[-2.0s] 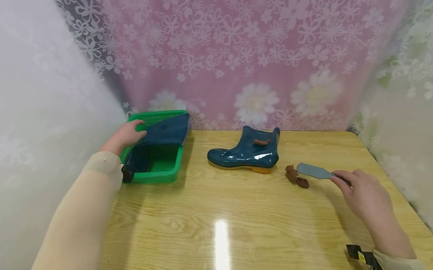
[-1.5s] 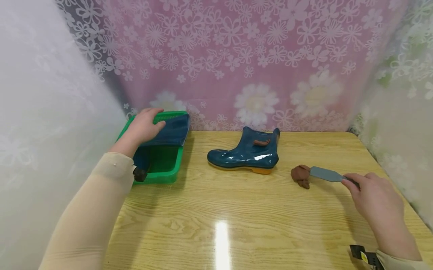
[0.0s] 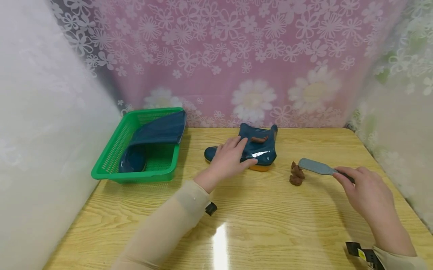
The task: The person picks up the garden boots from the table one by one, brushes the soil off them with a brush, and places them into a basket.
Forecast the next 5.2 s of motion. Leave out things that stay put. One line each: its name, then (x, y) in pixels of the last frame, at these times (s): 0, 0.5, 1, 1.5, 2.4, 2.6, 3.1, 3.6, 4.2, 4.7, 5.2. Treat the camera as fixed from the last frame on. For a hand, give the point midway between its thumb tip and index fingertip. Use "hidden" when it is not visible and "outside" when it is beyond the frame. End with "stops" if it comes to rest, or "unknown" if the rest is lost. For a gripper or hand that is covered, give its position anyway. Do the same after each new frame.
dark blue rubber boot with yellow sole: (250, 149) (250, 149) (250, 149) (244, 144) (243, 146) (240, 146) (236, 150) (233, 150) (230, 152) stops
gray shoe brush: (323, 169) (322, 169) (322, 169) (321, 169) (322, 168) (322, 168) (322, 167) (323, 165) (321, 164) (313, 161) (298, 150)
reddish-brown clump of soil: (259, 140) (259, 140) (259, 140) (259, 140) (256, 143) (254, 146) (250, 150) (246, 154) (242, 157) (238, 159) (238, 159)
left hand: (256, 148) (273, 154) (282, 153) (280, 149) (274, 155) (270, 158) (260, 165) (252, 169) (245, 173) (240, 176) (242, 175)
right hand: (338, 173) (338, 173) (338, 173) (337, 173) (338, 173) (338, 172) (339, 172) (340, 171) (337, 170) (328, 165) (313, 154)

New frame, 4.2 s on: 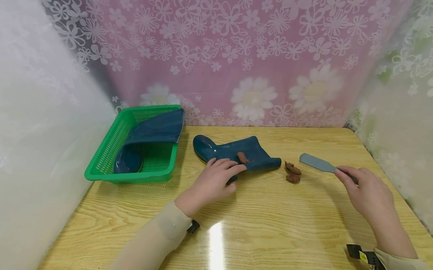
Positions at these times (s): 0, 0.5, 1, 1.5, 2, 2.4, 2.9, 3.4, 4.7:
gray shoe brush: (323, 165) (315, 162) (300, 151) (283, 148) (262, 150) (253, 155) (251, 159) (262, 154) (271, 153)
left hand: (245, 174) (241, 177) (242, 176) (234, 167) (231, 159) (230, 161) unknown
right hand: (340, 171) (331, 167) (316, 155) (297, 150) (276, 152) (266, 156) (264, 160) (276, 155) (284, 154)

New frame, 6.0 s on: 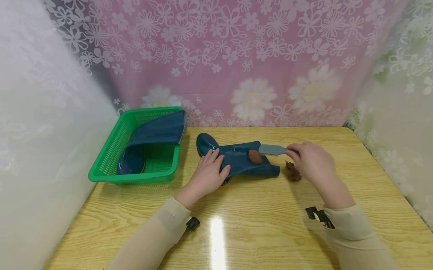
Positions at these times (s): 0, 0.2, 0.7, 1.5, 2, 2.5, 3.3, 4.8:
gray shoe brush: (277, 150) (279, 147) (267, 152) (254, 159) (275, 155) (280, 141) (284, 142) (323, 158)
reddish-brown clump of soil: (255, 156) (260, 155) (270, 146) (270, 146) (270, 146) (272, 148) (273, 148) (296, 157)
right hand: (290, 152) (291, 149) (281, 154) (267, 160) (285, 155) (291, 143) (298, 144) (338, 161)

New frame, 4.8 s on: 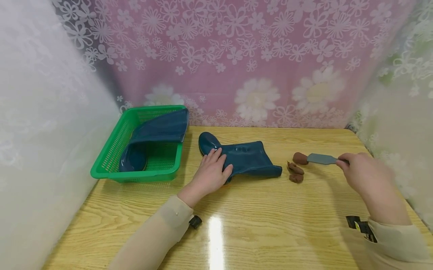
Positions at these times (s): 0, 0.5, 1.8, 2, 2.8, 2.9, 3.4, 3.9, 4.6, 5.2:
gray shoe brush: (327, 160) (318, 154) (315, 147) (312, 146) (258, 159) (257, 160) (270, 159) (289, 156) (297, 150) (303, 149)
reddish-brown clump of soil: (300, 158) (292, 155) (290, 160) stops
right hand: (341, 163) (332, 158) (332, 152) (330, 151) (271, 160) (270, 162) (281, 161) (300, 159) (310, 153) (317, 153)

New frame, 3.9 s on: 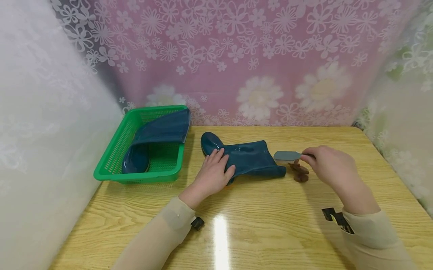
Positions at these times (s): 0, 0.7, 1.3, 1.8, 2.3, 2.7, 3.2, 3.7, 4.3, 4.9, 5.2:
dark blue rubber boot with yellow sole: (236, 157) (239, 158) (230, 155) (235, 158) (237, 159) (238, 159) (238, 160) (238, 159) (242, 159) (244, 157) (248, 156)
gray shoe brush: (293, 156) (301, 149) (307, 148) (319, 152) (323, 152) (324, 152) (323, 152) (323, 152) (328, 151) (333, 149) (333, 149)
left hand: (236, 161) (240, 158) (266, 162) (279, 166) (288, 166) (287, 170) (285, 168) (286, 170) (297, 167) (302, 154) (307, 152)
right hand: (304, 159) (314, 153) (321, 153) (334, 155) (339, 156) (339, 156) (338, 156) (340, 156) (344, 154) (351, 153) (352, 153)

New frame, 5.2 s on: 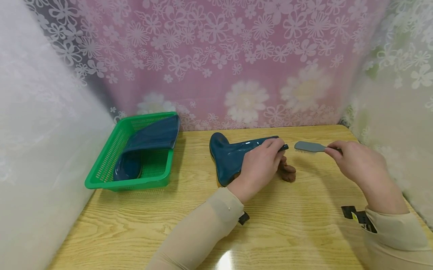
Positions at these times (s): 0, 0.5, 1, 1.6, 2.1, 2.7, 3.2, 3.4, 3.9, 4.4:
dark blue rubber boot with yellow sole: (233, 157) (237, 160) (236, 160) (226, 156) (227, 156) (238, 142) (219, 148) (213, 149) (202, 153) (200, 164)
gray shoe brush: (315, 148) (316, 147) (316, 147) (316, 147) (315, 147) (307, 145) (296, 150) (292, 150) (270, 156) (261, 157)
left hand: (288, 151) (291, 165) (289, 163) (275, 134) (277, 136) (233, 121) (207, 125) (199, 125) (179, 132) (197, 142)
right hand: (332, 150) (333, 149) (333, 150) (332, 150) (331, 150) (322, 148) (310, 153) (305, 154) (283, 159) (273, 161)

